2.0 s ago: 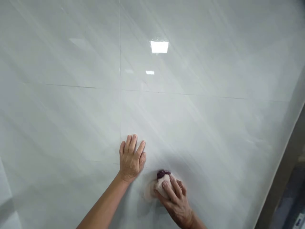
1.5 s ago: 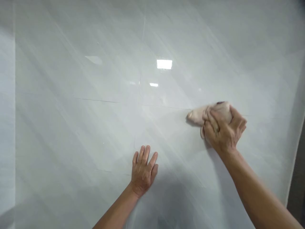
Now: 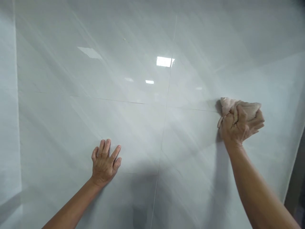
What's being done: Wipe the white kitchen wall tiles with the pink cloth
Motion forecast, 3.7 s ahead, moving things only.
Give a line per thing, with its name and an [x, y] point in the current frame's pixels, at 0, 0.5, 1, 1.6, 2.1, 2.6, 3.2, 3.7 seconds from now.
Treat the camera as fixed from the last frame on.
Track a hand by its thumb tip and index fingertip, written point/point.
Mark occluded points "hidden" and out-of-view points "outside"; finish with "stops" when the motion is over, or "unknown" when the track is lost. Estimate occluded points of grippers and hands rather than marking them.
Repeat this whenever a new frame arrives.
pink cloth with purple trim: [241, 113] [154, 175] [147, 186] [138, 201] [174, 110] [131, 159] [129, 131] [134, 136]
left hand: [118, 156]/[119, 147] [120, 157]/[121, 147] [122, 158]/[121, 147] [121, 159]/[121, 147] [119, 159]/[117, 148] [117, 167]/[112, 152] [125, 159]/[120, 146] [154, 151]/[136, 132]
right hand: [227, 116]/[235, 108] [152, 182]/[148, 177] unknown

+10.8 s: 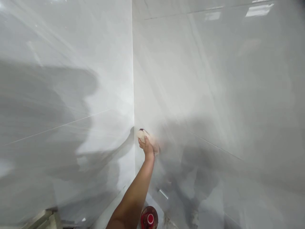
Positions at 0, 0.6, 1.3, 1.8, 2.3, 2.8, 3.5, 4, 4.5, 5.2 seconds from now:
pink cloth with purple trim: [148, 140] [185, 179] [203, 191] [219, 201] outside [275, 227] outside outside outside outside
left hand: [145, 137]/[139, 139] [192, 185]/[179, 174] unknown

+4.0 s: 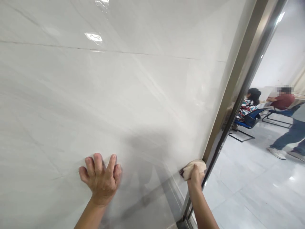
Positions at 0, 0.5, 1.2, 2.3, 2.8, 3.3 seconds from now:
pink cloth with purple trim: [193, 169] [188, 169] [180, 169] [222, 44] hidden hidden

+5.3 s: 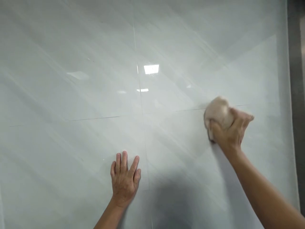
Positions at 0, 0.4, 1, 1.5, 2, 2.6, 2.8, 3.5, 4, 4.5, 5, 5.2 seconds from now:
pink cloth with purple trim: hidden [131, 99] [169, 71] [171, 121] [195, 172] [174, 185] [160, 205] [145, 128] outside [114, 205] [113, 178] [104, 178]
left hand: [137, 167]/[138, 157] [138, 168]/[137, 157] [138, 169]/[138, 158] [137, 169]/[137, 158] [138, 168]/[138, 157] [140, 169]/[139, 157] [140, 173]/[140, 159] [99, 177]/[93, 166] [98, 180]/[96, 166] [95, 179]/[92, 167] [104, 202]/[102, 189] [116, 207]/[115, 187]

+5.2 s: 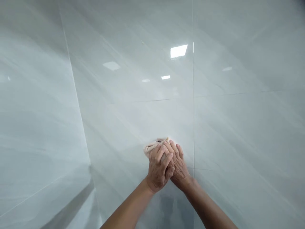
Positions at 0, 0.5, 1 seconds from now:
pink cloth with purple trim: [158, 148] [164, 153] [176, 102]
left hand: [172, 170]/[172, 156] [177, 160]/[175, 148] [189, 106]/[193, 100]
right hand: [166, 160]/[161, 147] [199, 144]/[199, 133] [197, 146]/[200, 134]

